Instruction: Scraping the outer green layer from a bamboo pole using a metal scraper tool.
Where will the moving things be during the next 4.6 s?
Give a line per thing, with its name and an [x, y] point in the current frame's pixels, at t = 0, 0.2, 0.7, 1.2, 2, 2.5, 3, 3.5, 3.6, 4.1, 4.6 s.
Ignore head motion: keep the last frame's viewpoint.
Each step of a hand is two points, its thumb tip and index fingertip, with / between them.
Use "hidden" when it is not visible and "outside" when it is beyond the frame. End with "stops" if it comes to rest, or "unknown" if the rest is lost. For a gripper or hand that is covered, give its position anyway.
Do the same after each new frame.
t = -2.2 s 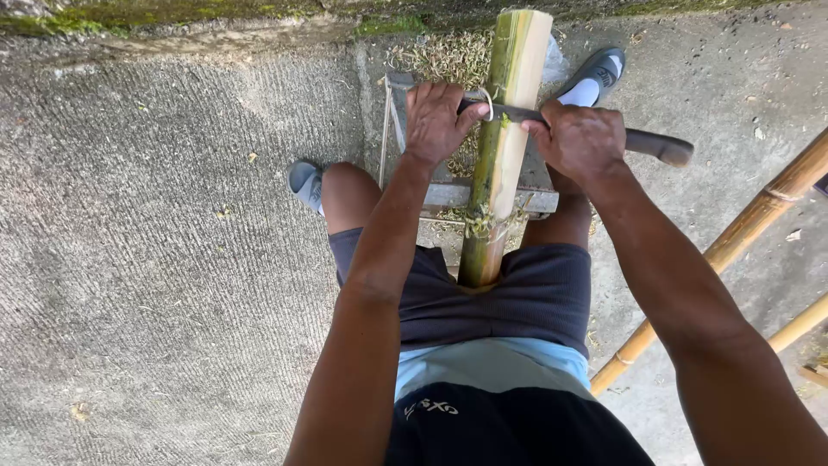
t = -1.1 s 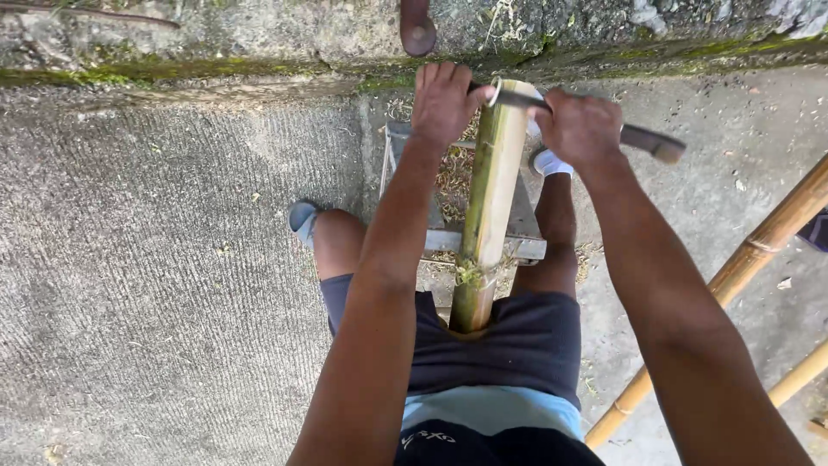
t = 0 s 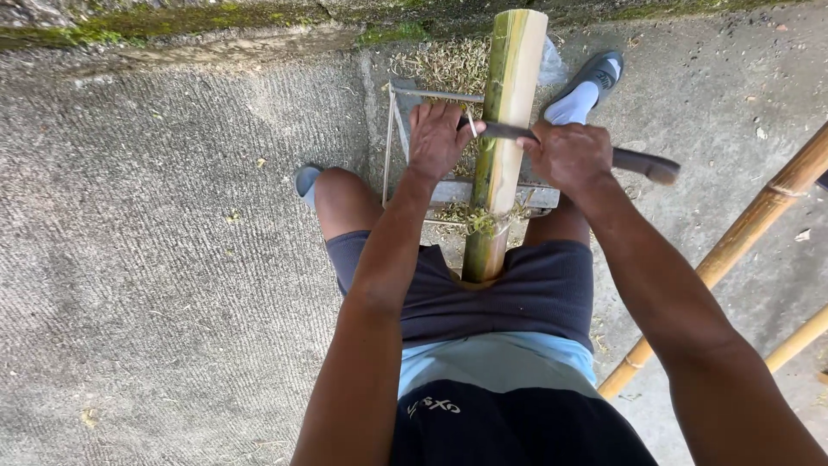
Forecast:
long metal scraper blade: [523, 133] [515, 161] [513, 170] [517, 133] [515, 170] [517, 150] [519, 176] [516, 189] [516, 144] [517, 139] [514, 148]
left hand: [477, 130]/[459, 125] [472, 156]/[455, 151] [467, 162]/[454, 155] [475, 128]/[461, 117] [478, 163]/[455, 162] [485, 143]/[459, 138] [483, 169]/[462, 158] [476, 181]/[461, 174] [479, 137]/[463, 130] [490, 129]/[466, 120] [479, 138]/[463, 128]
right hand: [518, 138]/[539, 136] [511, 168]/[535, 172] [512, 182]/[526, 177] [516, 157]/[534, 163] [517, 179]/[533, 183] [520, 162]/[541, 170] [521, 182]/[536, 182] [515, 194]/[534, 200] [514, 165]/[533, 172] [514, 148]/[532, 154] [509, 158]/[529, 163]

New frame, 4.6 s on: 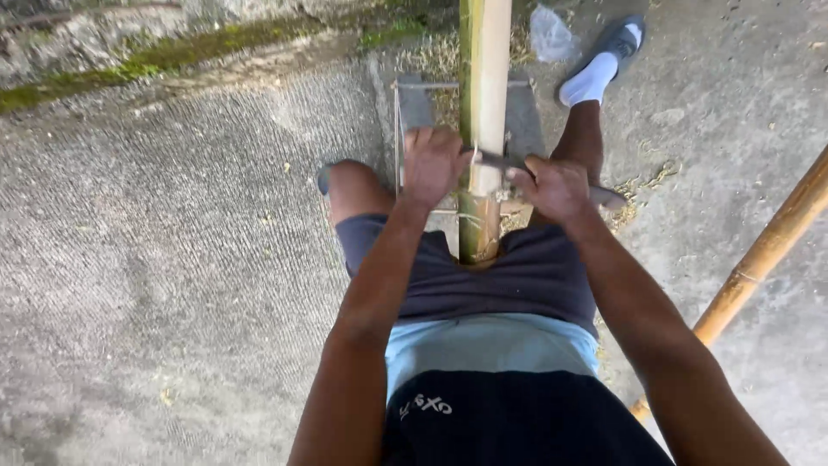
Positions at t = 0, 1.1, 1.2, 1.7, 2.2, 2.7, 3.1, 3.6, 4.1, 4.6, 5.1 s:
long metal scraper blade: [511, 163] [499, 177] [503, 197] [504, 227] [507, 221] [504, 209] [509, 58] outside outside [508, 13] [514, 0]
left hand: [474, 157]/[457, 149] [464, 166]/[449, 149] [472, 186]/[456, 183] [472, 216]/[459, 203] [475, 212]/[459, 200] [470, 204]/[455, 195] [471, 50]/[447, 42] outside outside [466, 13]/[440, 15] [462, 0]/outside
right hand: [508, 174]/[530, 176] [502, 186]/[517, 191] [506, 207]/[519, 206] [507, 237]/[524, 239] [510, 229]/[520, 223] [508, 221]/[520, 220] [503, 64]/[525, 67] outside/[529, 1] outside [503, 21]/[527, 22] [508, 16]/[531, 18]

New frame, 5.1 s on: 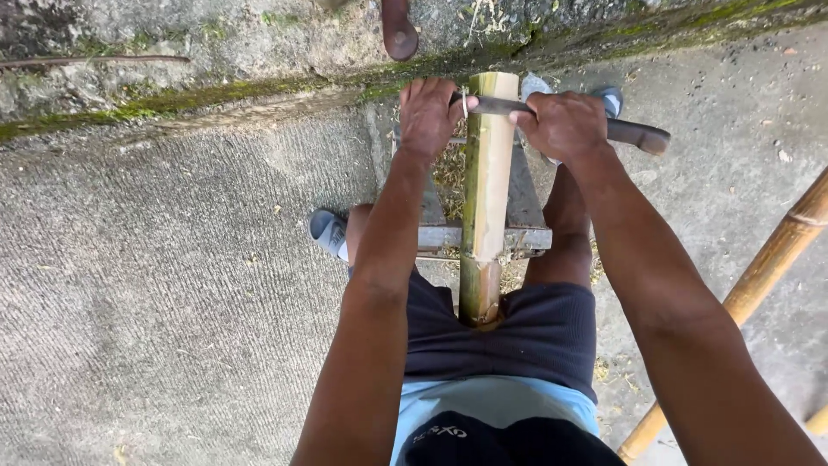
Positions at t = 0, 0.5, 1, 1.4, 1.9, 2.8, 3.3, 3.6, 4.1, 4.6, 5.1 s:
long metal scraper blade: [520, 109] [517, 229] [521, 102] [512, 171] [516, 252] [521, 250] [516, 246] [517, 244] [514, 251] [512, 263] [512, 281]
left hand: [473, 105]/[452, 101] [477, 222]/[462, 211] [477, 97]/[450, 100] [466, 171]/[448, 167] [478, 244]/[458, 238] [483, 242]/[470, 224] [476, 235]/[461, 230] [481, 239]/[467, 234] [478, 236]/[464, 233] [483, 255]/[466, 242] [486, 273]/[465, 262]
right hand: [515, 122]/[535, 123] [519, 240]/[538, 239] [513, 107]/[534, 104] [505, 178]/[526, 179] [517, 255]/[531, 253] [520, 261]/[530, 256] [515, 257]/[530, 259] [520, 260]/[535, 262] [513, 256]/[524, 253] [516, 273]/[528, 268] [513, 287]/[527, 283]

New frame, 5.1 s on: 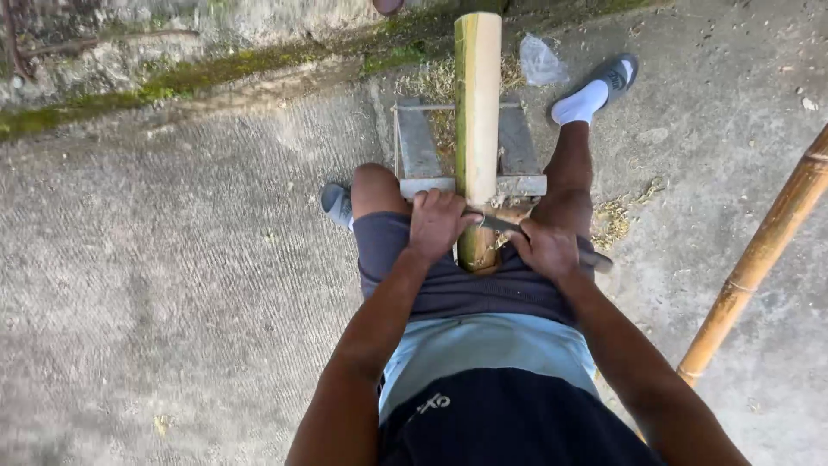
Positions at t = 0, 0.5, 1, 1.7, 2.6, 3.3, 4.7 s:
long metal scraper blade: [505, 225] [506, 207] [505, 189] [505, 196] [511, 205] [507, 34] [511, 224]
left hand: [478, 217]/[458, 209] [475, 192]/[457, 187] [475, 181]/[455, 170] [477, 189]/[454, 181] [486, 199]/[462, 193] [470, 26]/[440, 22] [486, 218]/[463, 208]
right hand: [506, 230]/[520, 227] [505, 208]/[518, 207] [503, 199]/[516, 198] [504, 206]/[516, 207] [514, 214]/[531, 216] [499, 43]/[525, 47] [513, 232]/[531, 237]

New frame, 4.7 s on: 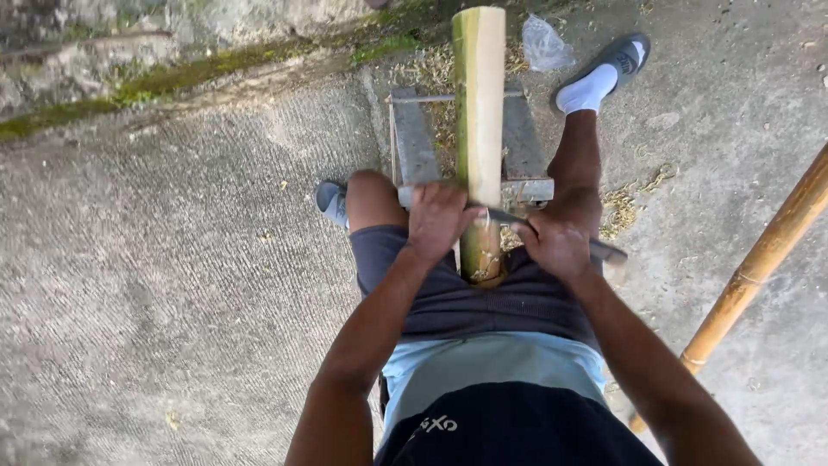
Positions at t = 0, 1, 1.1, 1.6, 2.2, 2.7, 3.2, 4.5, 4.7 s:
long metal scraper blade: [511, 219] [506, 48] [507, 62] [511, 193] [511, 30] [506, 62] [501, 160] [513, 6] [512, 58]
left hand: [485, 214]/[462, 205] [466, 41]/[441, 39] [467, 56]/[442, 57] [479, 191]/[453, 188] [467, 25]/[439, 31] [462, 60]/[437, 65] [466, 157]/[443, 150] [488, 5]/outside [489, 49]/[459, 40]
right hand: [514, 227]/[532, 232] [500, 55]/[526, 60] [503, 69]/[528, 75] [510, 202]/[527, 208] [503, 38]/[532, 43] [498, 69]/[528, 72] [499, 167]/[525, 168] [517, 20]/[533, 10] [511, 69]/[535, 78]

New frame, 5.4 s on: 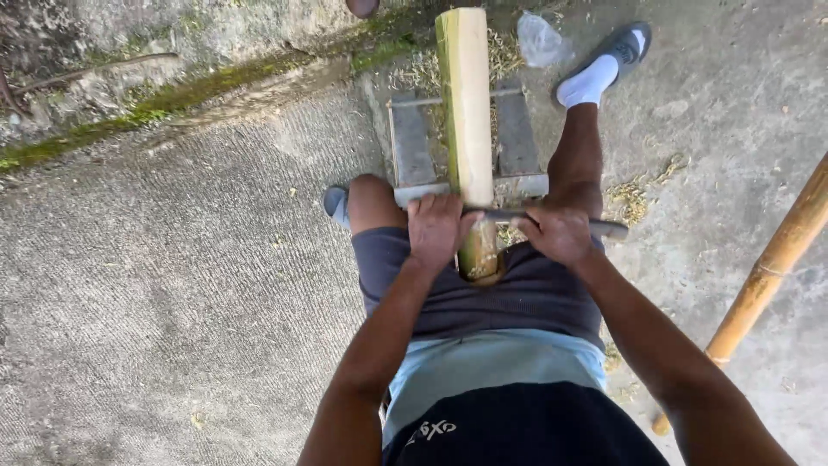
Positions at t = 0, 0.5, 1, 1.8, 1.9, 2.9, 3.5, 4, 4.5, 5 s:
long metal scraper blade: [510, 215] [496, 30] [498, 100] [506, 144] [505, 111] [511, 178] [490, 46] [499, 136] [515, 264] [479, 8]
left hand: [481, 215]/[457, 205] [470, 29]/[438, 17] [471, 106]/[440, 97] [476, 149]/[452, 143] [476, 119]/[447, 110] [475, 181]/[452, 172] [460, 48]/[427, 36] [470, 140]/[439, 135] [482, 259]/[459, 248] [457, 68]/[410, 46]
right hand: [512, 221]/[529, 221] [498, 39]/[527, 52] [497, 110]/[521, 115] [511, 150]/[539, 160] [511, 121]/[537, 132] [509, 181]/[532, 189] [493, 57]/[523, 58] [497, 143]/[528, 147] [516, 263]/[534, 261] [485, 29]/[506, 37]

